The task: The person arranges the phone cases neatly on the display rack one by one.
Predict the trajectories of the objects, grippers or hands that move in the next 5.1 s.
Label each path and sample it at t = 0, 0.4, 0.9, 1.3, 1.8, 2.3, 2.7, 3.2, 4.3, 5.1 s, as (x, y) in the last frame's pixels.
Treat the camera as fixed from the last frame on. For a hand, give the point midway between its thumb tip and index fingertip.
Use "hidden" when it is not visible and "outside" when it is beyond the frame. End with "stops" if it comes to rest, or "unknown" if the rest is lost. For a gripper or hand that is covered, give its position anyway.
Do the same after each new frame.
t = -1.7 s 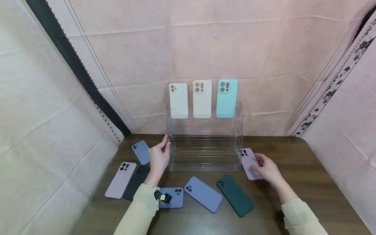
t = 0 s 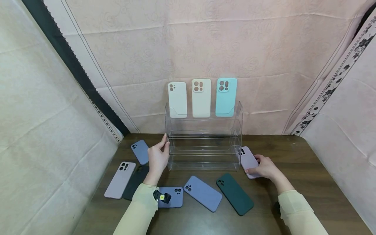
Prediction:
lavender phone case: (250, 162) (250, 162) (252, 162) (253, 163) (256, 161) (259, 156) (259, 151) (237, 146) (194, 120) (187, 116)
right hand: (250, 163) (250, 163) (255, 163) (258, 163) (262, 163) (263, 159) (260, 156) (237, 151) (200, 123) (192, 120)

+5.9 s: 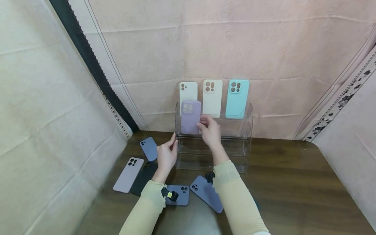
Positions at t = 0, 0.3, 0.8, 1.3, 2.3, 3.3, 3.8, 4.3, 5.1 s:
dark green phone case: (257, 204) (257, 204) (257, 204) (257, 204) (257, 204) (257, 204) (257, 204) (241, 197) (241, 196)
right hand: (197, 121) (196, 121) (196, 122) (194, 122) (207, 135) (228, 174) (235, 184) (235, 187) (236, 188)

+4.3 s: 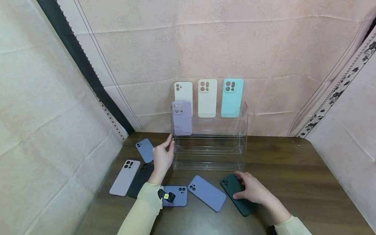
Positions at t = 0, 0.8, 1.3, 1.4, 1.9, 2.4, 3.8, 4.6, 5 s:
dark green phone case: (239, 195) (238, 195) (239, 195) (239, 195) (238, 195) (239, 195) (231, 171) (223, 150) (217, 135)
right hand: (232, 185) (233, 187) (234, 187) (234, 188) (235, 189) (237, 187) (236, 165) (229, 147) (224, 132)

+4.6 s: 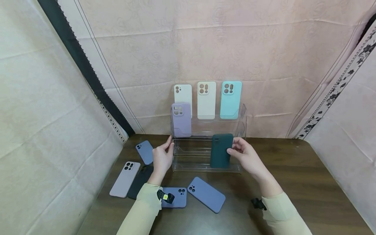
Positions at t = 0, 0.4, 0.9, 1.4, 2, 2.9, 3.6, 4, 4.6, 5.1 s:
dark green phone case: (222, 151) (216, 136) (214, 122) (212, 119) (211, 119) (207, 121) stops
right hand: (228, 148) (223, 133) (222, 120) (218, 116) (217, 115) (214, 117) stops

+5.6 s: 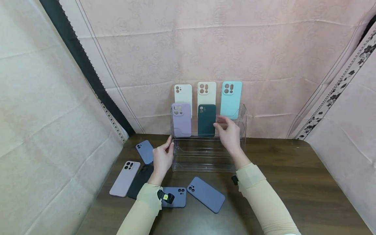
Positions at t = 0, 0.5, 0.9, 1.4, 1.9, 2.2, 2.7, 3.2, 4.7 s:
right hand: (214, 119) (213, 124) (211, 135) (210, 155) (208, 172) (205, 181) (203, 187) stops

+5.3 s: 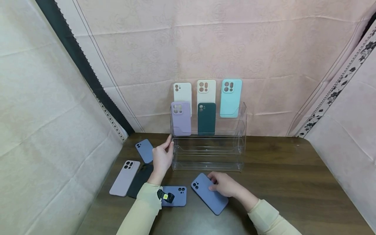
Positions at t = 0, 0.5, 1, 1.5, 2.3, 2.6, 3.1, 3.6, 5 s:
slate blue phone case: (210, 194) (212, 191) (214, 183) (220, 169) (234, 126) (235, 119) (236, 114) (237, 112) (231, 120)
right hand: (207, 183) (211, 179) (216, 173) (224, 161) (241, 124) (243, 117) (244, 111) (245, 108) (239, 115)

